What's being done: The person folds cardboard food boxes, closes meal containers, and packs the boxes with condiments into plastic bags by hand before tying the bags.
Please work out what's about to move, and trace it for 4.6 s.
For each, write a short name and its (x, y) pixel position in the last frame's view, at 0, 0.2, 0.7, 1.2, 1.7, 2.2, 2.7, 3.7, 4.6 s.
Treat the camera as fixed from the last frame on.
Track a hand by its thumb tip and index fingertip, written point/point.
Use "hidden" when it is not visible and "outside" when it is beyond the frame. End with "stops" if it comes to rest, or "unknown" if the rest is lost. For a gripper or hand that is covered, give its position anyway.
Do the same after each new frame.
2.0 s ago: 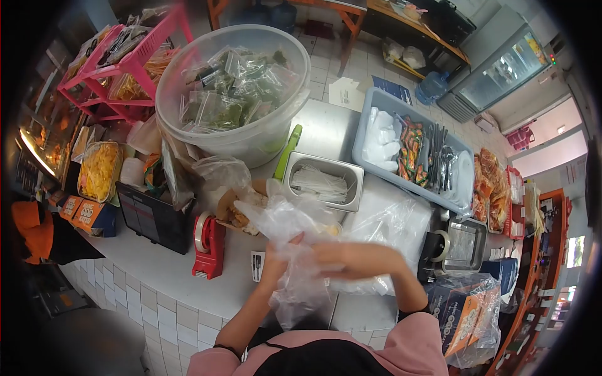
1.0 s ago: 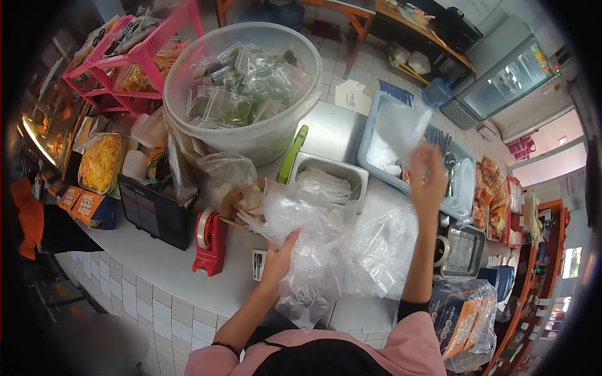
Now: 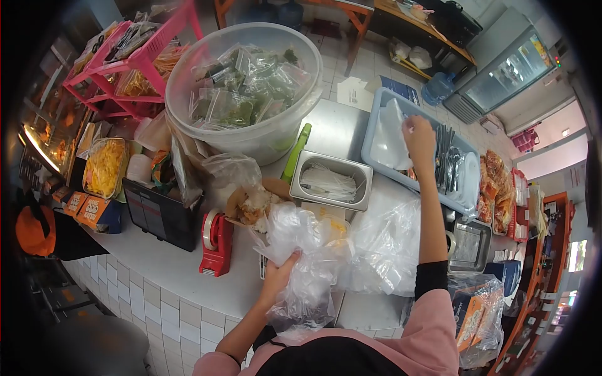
bunch of clear plastic gloves: (301, 261) (304, 263) (301, 262) (291, 259) (287, 261) (292, 257) (368, 296) (522, 345) (530, 332)
clear plastic glove: (391, 133) (402, 130) (423, 121) hidden hidden hidden hidden hidden hidden
clear plastic glove: hidden hidden hidden (389, 131) (391, 135) (413, 133) hidden hidden hidden
left hand: (297, 252)/(294, 245) (300, 253)/(298, 246) (292, 248)/(292, 243) (288, 249)/(285, 242) (282, 251)/(280, 246) (280, 248)/(285, 243) (362, 301)/(363, 288) (519, 348)/(529, 337) (536, 337)/(548, 324)
right hand: (404, 126)/(406, 126) (422, 121)/(424, 120) (440, 121)/(442, 118) (378, 142)/(379, 137) (402, 125)/(405, 125) (415, 174)/(414, 168) (396, 327)/(415, 309) (526, 345)/(535, 334) (520, 324)/(524, 316)

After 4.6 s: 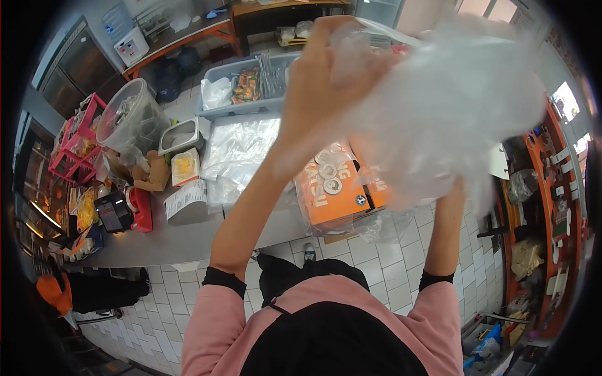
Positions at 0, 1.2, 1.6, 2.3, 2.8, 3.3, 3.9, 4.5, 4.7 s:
bunch of clear plastic gloves: (442, 108) (367, 242) (310, 232) hidden hidden hidden hidden hidden hidden
plastic bag of orange food boxes: (346, 186) (345, 177) (343, 182) (349, 183) (342, 186) (354, 162) (348, 176) (345, 173) (350, 172)
left hand: (374, 65)/(351, 27) (302, 250)/(302, 244) (289, 246)/(294, 247) (299, 263)/(306, 259) (280, 222)/(293, 210) (322, 128)/(324, 121) (358, 185)/(341, 143) (382, 165)/(375, 158) (378, 165)/(381, 151)
right hand: (444, 130)/(445, 119) (383, 234)/(375, 220) (305, 261)/(303, 249) (344, 256)/(330, 239) (382, 222)/(375, 188) (445, 128)/(425, 109) (377, 170)/(369, 133) (373, 159)/(353, 117) (377, 163)/(368, 108)

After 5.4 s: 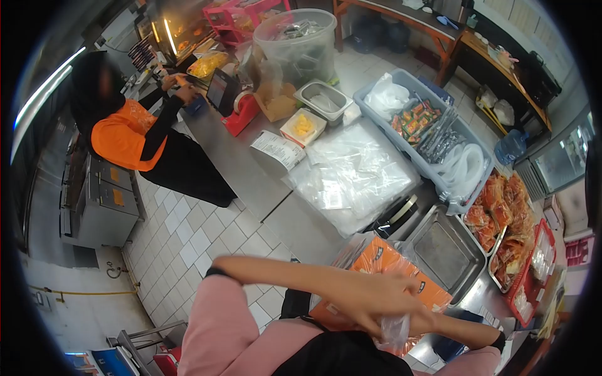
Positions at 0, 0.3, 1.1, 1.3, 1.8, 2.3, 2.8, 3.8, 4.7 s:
plastic bag of orange food boxes: (381, 291) (376, 294) (326, 284) (352, 309) (336, 321) (366, 287) (369, 288) (334, 257) (362, 286)
left hand: (386, 336)/(421, 315) (296, 275)/(299, 268) (298, 277)/(323, 287) (325, 312)/(335, 327) (271, 259)/(293, 258) (320, 246)/(330, 224) (383, 299)/(412, 260) (368, 290)/(380, 285) (380, 296)/(387, 293)
right hand: (374, 330)/(369, 316) (362, 333)/(360, 320) (222, 332)/(240, 323) outside (363, 328)/(362, 323) (395, 281)/(398, 268) (371, 293)/(392, 253) (333, 105)/(333, 104) (405, 201)/(407, 195)

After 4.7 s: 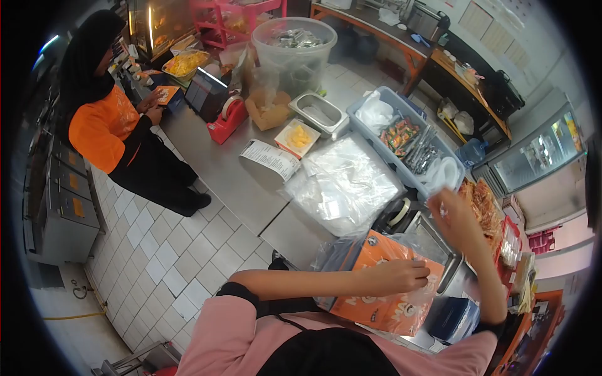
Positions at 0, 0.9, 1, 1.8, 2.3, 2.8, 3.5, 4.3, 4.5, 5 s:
shallow steel tray: (433, 246) (433, 246) (433, 246) (433, 246) (433, 246) (436, 252) (440, 256) (440, 256) (427, 257) (459, 273)
white paper receipt: (271, 159) (271, 159) (271, 159) (271, 159) (271, 159) (271, 159) (271, 159) (255, 192) (247, 208) (251, 213)
small white cable tie: (440, 209) (418, 284) (418, 284) (420, 290) (420, 287) hidden hidden hidden hidden hidden
left hand: (409, 287)/(415, 283) (411, 283)/(408, 271) (413, 282)/(409, 271) (416, 295)/(413, 286) (416, 295)/(419, 284) (403, 263)/(408, 241) (272, 170)/(264, 176) (247, 198)/(243, 193) (240, 212)/(235, 207) (244, 216)/(240, 211)
right hand: (432, 209)/(432, 205) (417, 293)/(424, 289) (420, 293)/(425, 290) (424, 292)/(425, 289) (420, 292)/(424, 287) (458, 273)/(464, 270) (419, 220)/(429, 213) (449, 238)/(462, 235) (455, 271)/(462, 274) (486, 300)/(484, 305)

